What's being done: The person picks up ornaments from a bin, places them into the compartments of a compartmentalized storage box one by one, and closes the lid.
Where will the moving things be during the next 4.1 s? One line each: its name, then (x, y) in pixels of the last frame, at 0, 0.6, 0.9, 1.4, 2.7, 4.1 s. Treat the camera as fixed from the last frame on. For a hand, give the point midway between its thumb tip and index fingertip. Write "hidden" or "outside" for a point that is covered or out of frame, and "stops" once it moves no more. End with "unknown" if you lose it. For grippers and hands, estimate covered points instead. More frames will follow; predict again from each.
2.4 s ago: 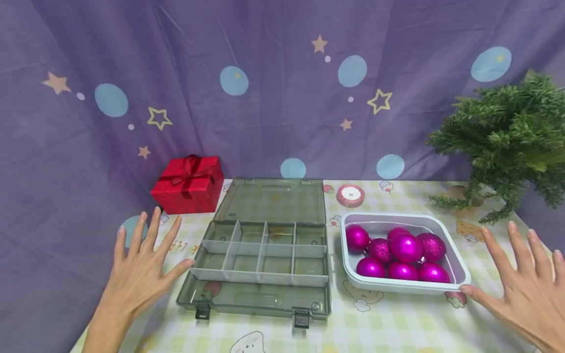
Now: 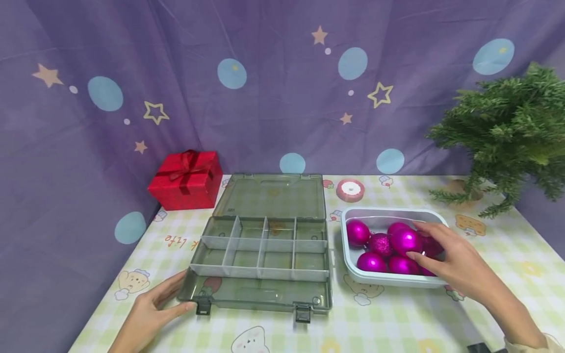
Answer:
smooth magenta ball ornament: (406, 242) (407, 242) (407, 240) (403, 230) (283, 212) (222, 223)
right hand: (402, 240) (399, 241) (400, 240) (398, 231) (278, 212) (214, 223)

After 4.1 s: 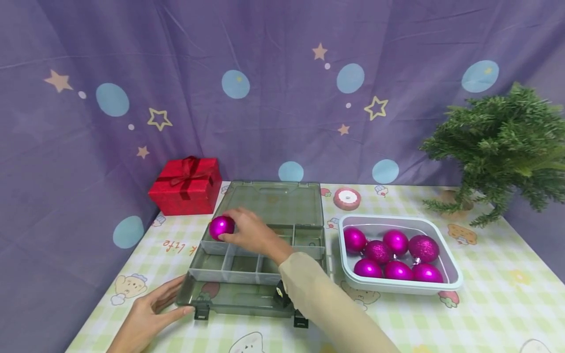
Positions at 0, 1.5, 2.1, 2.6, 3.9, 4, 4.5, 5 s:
glittery magenta ball ornament: (424, 248) (424, 248) (424, 248) (424, 248) (424, 248) (424, 248) (422, 245) (411, 236)
right hand: (214, 227) (300, 210) (369, 222) (414, 237) (414, 248) (414, 248) (414, 244) (407, 235)

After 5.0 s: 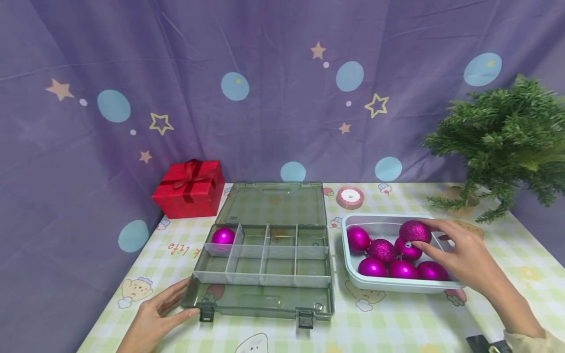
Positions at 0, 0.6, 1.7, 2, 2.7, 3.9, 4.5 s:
glittery magenta ball ornament: (415, 234) (385, 223) (311, 219) (293, 220) (261, 225) (252, 232) (251, 239)
right hand: (410, 234) (383, 223) (307, 218) (288, 218) (253, 224) (247, 226) (262, 218)

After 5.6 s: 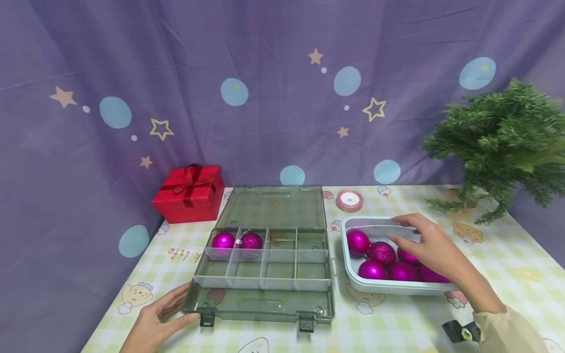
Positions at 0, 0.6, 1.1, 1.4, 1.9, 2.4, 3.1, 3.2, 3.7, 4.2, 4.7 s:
smooth magenta ball ornament: (409, 254) (409, 254) (409, 254) (411, 252) (411, 246) (409, 233) (367, 226) (358, 225) (320, 223) (294, 227) (288, 231)
right hand: (383, 229) (401, 242) (402, 247) (401, 250) (401, 246) (403, 233) (361, 224) (352, 223) (314, 222) (287, 226) (280, 229)

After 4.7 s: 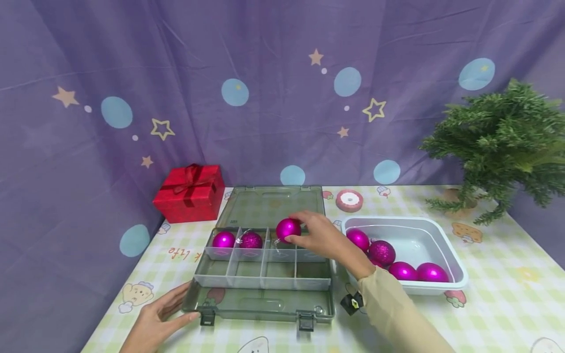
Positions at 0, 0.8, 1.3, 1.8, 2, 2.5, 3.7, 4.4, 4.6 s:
smooth magenta ball ornament: (288, 230) (283, 243) stops
glittery magenta ball ornament: (381, 253) (381, 253) (381, 253) (381, 253) (381, 253) (381, 253) (386, 243) (375, 229) (366, 229)
right hand: (280, 229) (307, 217) (347, 216) (365, 227) (370, 233) (376, 244) (378, 240) (368, 226) (360, 226)

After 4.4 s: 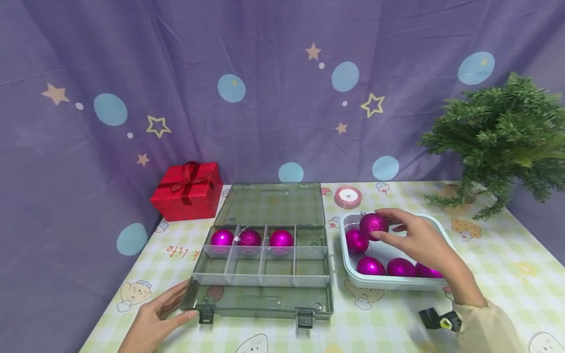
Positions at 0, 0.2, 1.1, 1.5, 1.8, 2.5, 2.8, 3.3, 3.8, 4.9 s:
glittery magenta ball ornament: (373, 227) (365, 226) (327, 223) (318, 227) (314, 228) (309, 240) stops
right hand: (366, 224) (359, 223) (321, 220) (310, 225) (306, 226) (310, 223) (325, 220) (352, 225) (351, 236) (353, 233)

